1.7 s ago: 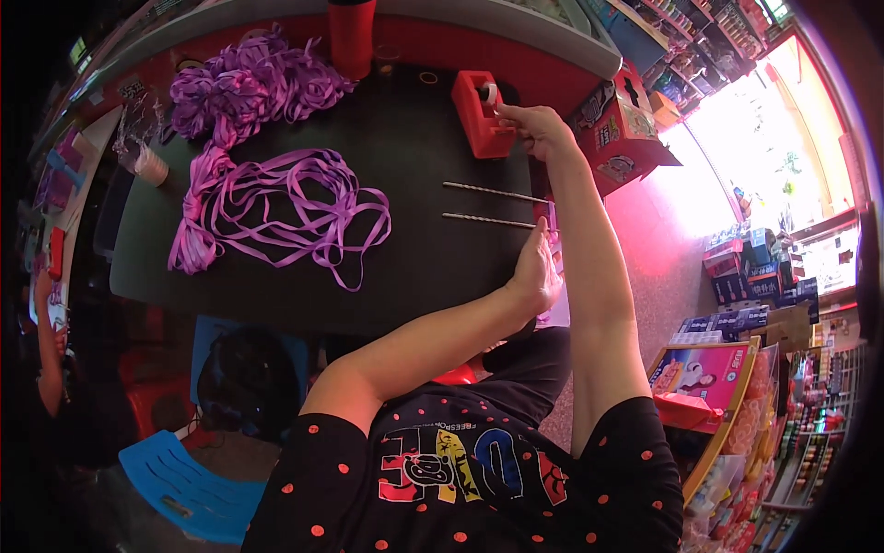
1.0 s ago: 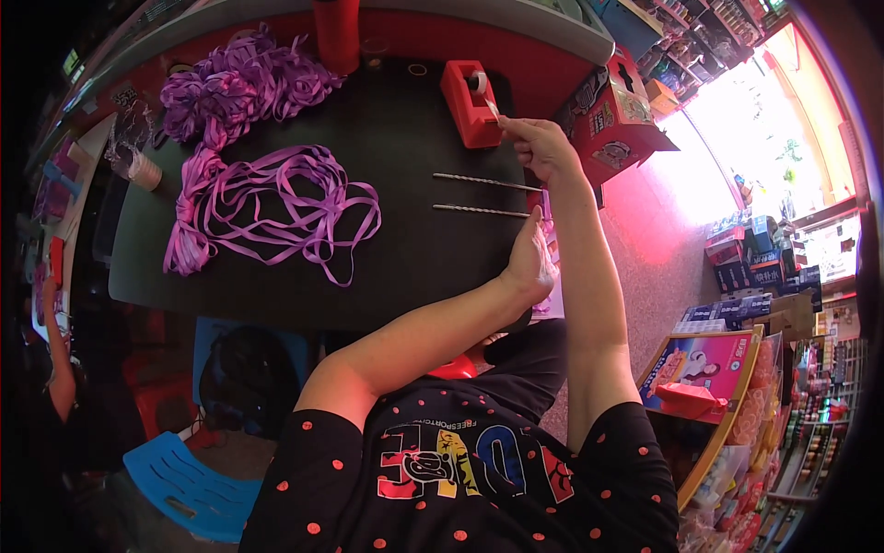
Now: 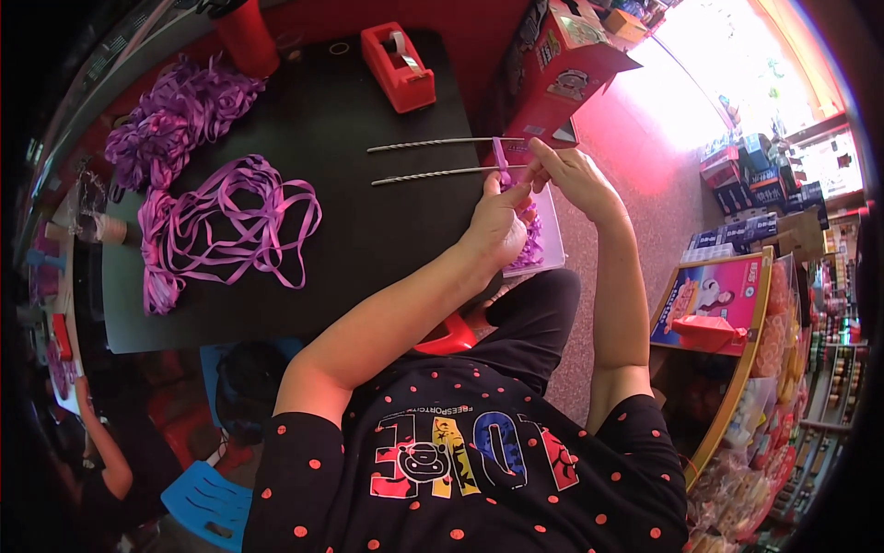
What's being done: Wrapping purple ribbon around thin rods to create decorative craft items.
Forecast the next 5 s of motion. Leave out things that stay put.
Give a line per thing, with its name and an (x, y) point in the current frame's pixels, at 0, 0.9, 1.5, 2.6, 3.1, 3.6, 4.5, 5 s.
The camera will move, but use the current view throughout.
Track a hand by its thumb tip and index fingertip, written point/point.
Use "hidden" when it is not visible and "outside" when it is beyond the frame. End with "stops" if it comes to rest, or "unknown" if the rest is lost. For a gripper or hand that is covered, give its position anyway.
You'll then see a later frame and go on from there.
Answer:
piece of clear tape: (526, 160) (541, 163) (501, 148) hidden hidden hidden hidden hidden
left hand: (529, 182)/(507, 166) (529, 188)/(509, 172) (530, 186)/(512, 167) (528, 202)/(509, 169) (528, 204)/(507, 172) (528, 205)/(515, 169) (522, 201)/(512, 167) (518, 200)/(513, 169)
right hand: (534, 140)/(530, 179) (549, 162)/(548, 164) (501, 149)/(504, 153) (499, 161)/(484, 158) (504, 162)/(494, 160) (512, 149)/(506, 156) (515, 147)/(507, 156) (487, 160)/(477, 166)

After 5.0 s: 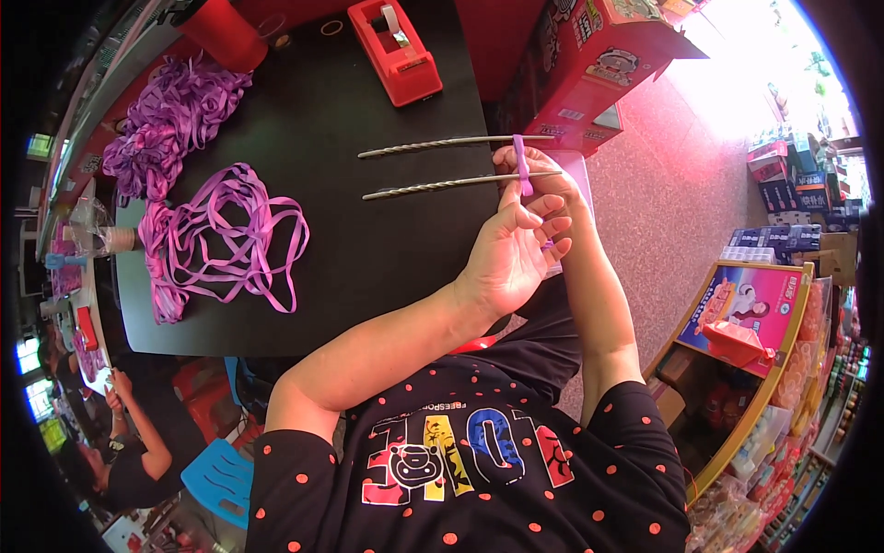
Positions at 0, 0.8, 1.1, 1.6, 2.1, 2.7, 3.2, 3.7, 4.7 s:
left hand: (538, 219)/(537, 172) (540, 214)/(535, 176) (539, 213)/(536, 177) (537, 212)/(536, 175) (535, 212)/(538, 178) (537, 209)/(542, 179) (454, 315)/(489, 249) (201, 273)/(194, 254) (236, 213)/(236, 209)
right hand: (507, 155)/(496, 161) (535, 155)/(520, 139) (539, 153)/(532, 144) (535, 157)/(526, 146) (548, 169)/(542, 160) (543, 130)/(547, 119) (526, 128)/(525, 120) (582, 146)/(578, 138) (576, 285)/(574, 275)

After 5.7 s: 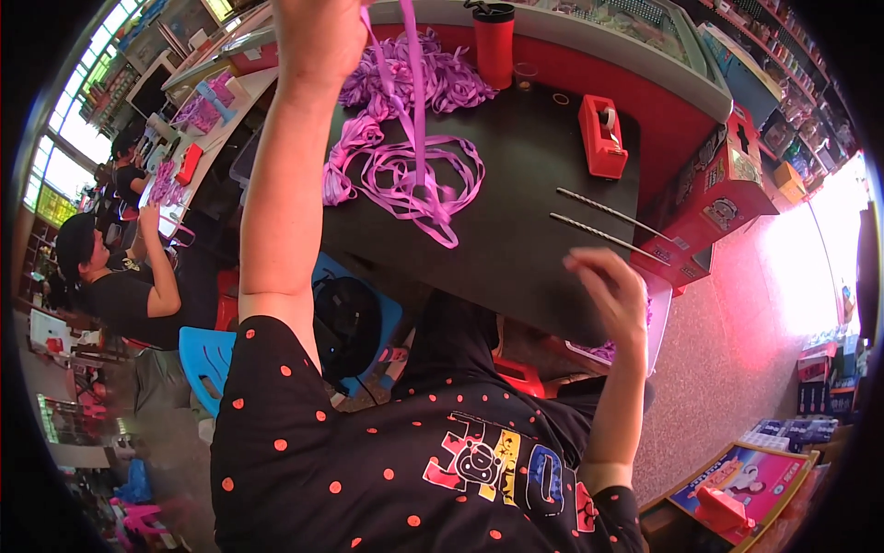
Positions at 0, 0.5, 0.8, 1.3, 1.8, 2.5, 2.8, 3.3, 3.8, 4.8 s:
purple ribbon strip: (412, 69) (364, 89) (243, 152) (455, 90) (673, 245) (683, 297) (684, 241) (645, 232) (639, 239) (630, 245)
loose tangle of purple ribbon loops: (421, 180) (421, 184) (424, 177) (444, 177) stops
left hand: outside (252, 26)/(260, 12) (177, 108)/(177, 103) (425, 86)/(427, 82) (638, 246)/(645, 271) (690, 289)/(689, 293) (679, 232)/(674, 228) (643, 211)/(643, 199) (644, 230)/(645, 225) (642, 229)/(640, 226)
right hand: (586, 283)/(582, 262) (474, 184)/(473, 187) (498, 146)/(495, 153) (443, 114)/(426, 126) (732, 263)/(715, 270) (675, 309)/(672, 300) (678, 263)/(671, 258) (639, 242)/(633, 237) (632, 247)/(626, 241) (629, 253)/(630, 250)

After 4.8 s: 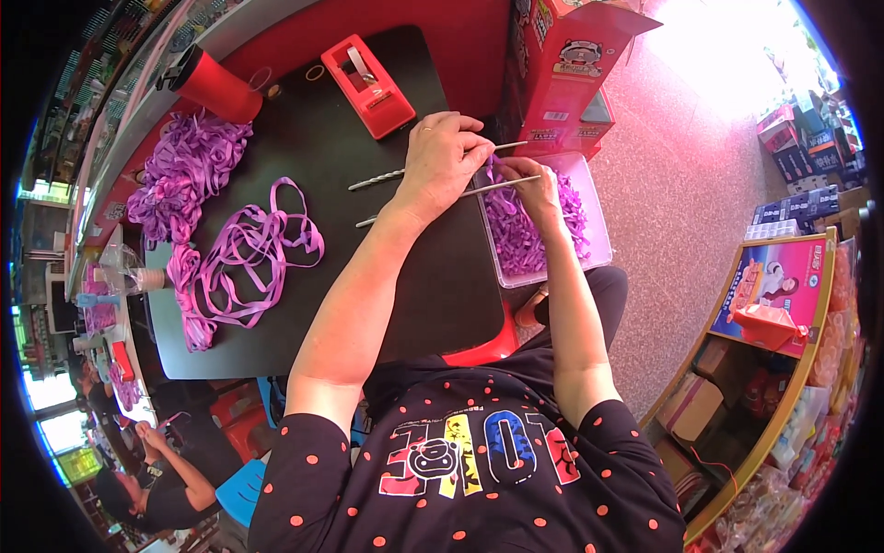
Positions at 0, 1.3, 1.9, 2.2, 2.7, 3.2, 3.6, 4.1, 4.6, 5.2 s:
purple ribbon strip: (493, 166) (511, 234) (523, 252) (537, 262) (488, 85) (484, 117) (506, 170) (509, 213) (515, 209) (496, 145)
right hand: (502, 169)/(503, 162) (529, 337)/(532, 328) (544, 365)/(544, 361) (570, 390)/(570, 393) outside (504, 28)/(479, 37) (504, 175)/(488, 173) (561, 282)/(544, 278) (594, 286)/(562, 265) (530, 79)/(499, 88)

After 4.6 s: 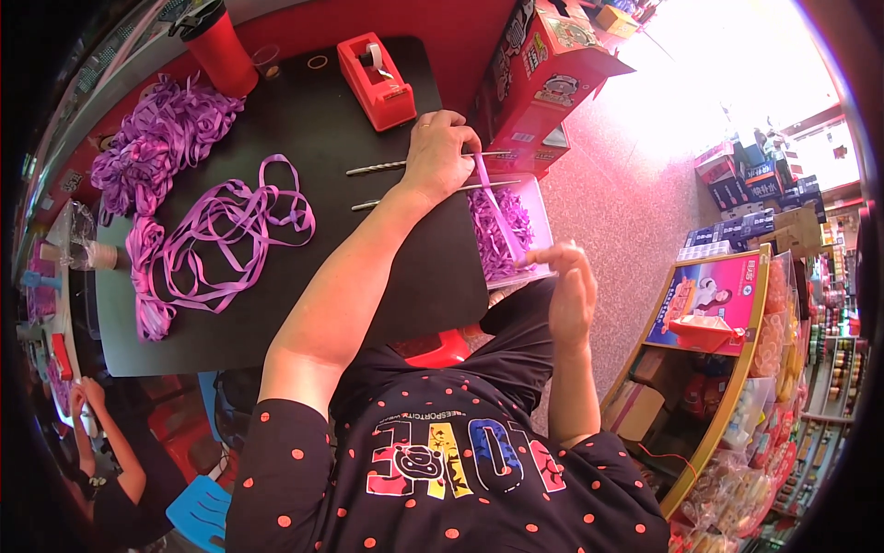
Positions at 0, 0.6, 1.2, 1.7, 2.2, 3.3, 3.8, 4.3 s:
purple ribbon strip: (496, 207) (475, 154) (479, 175) (482, 173) (482, 171) (489, 167) (481, 169) (467, 175)
piece of clear tape: hidden hidden hidden hidden hidden (395, 64) (400, 91) (421, 101)
left hand: (464, 158)/(471, 150) (463, 161)/(465, 154) (458, 138)/(460, 116) (509, 208)/(523, 224) (462, 176)/(500, 173) (475, 177)/(499, 174) (469, 172)/(510, 168) (472, 172)/(509, 160)
right hand: (571, 267)/(540, 253) (513, 101)/(480, 105) (513, 198)/(496, 209) (507, 157)/(499, 167) (528, 152)/(515, 164) (396, 68)/(408, 77) (410, 88)/(418, 98) (420, 100)/(428, 97)

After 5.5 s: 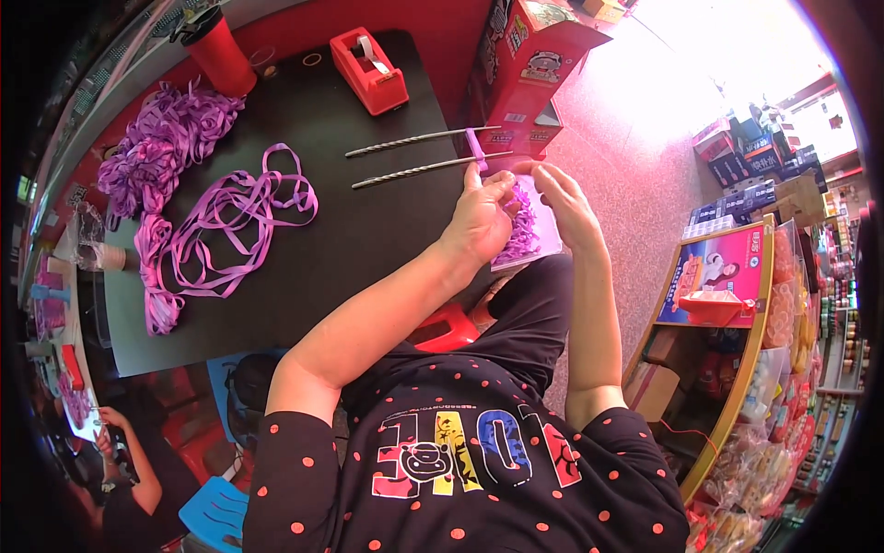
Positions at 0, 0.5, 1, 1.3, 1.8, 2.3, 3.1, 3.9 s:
piece of clear tape: (525, 170) (491, 137) (476, 141) hidden hidden hidden hidden hidden
left hand: (509, 176)/(483, 155) (510, 177)/(481, 159) (511, 175)/(491, 159) (510, 179)/(482, 158) (506, 186)/(492, 158) (508, 188)/(487, 159) (507, 192)/(494, 156) (498, 191)/(490, 162)
right hand: (537, 165)/(522, 166) (506, 136)/(505, 139) (476, 142)/(488, 146) (477, 146)/(487, 145) (476, 155)/(461, 149) (483, 141)/(478, 148) (502, 122)/(492, 148) (462, 154)/(458, 164)

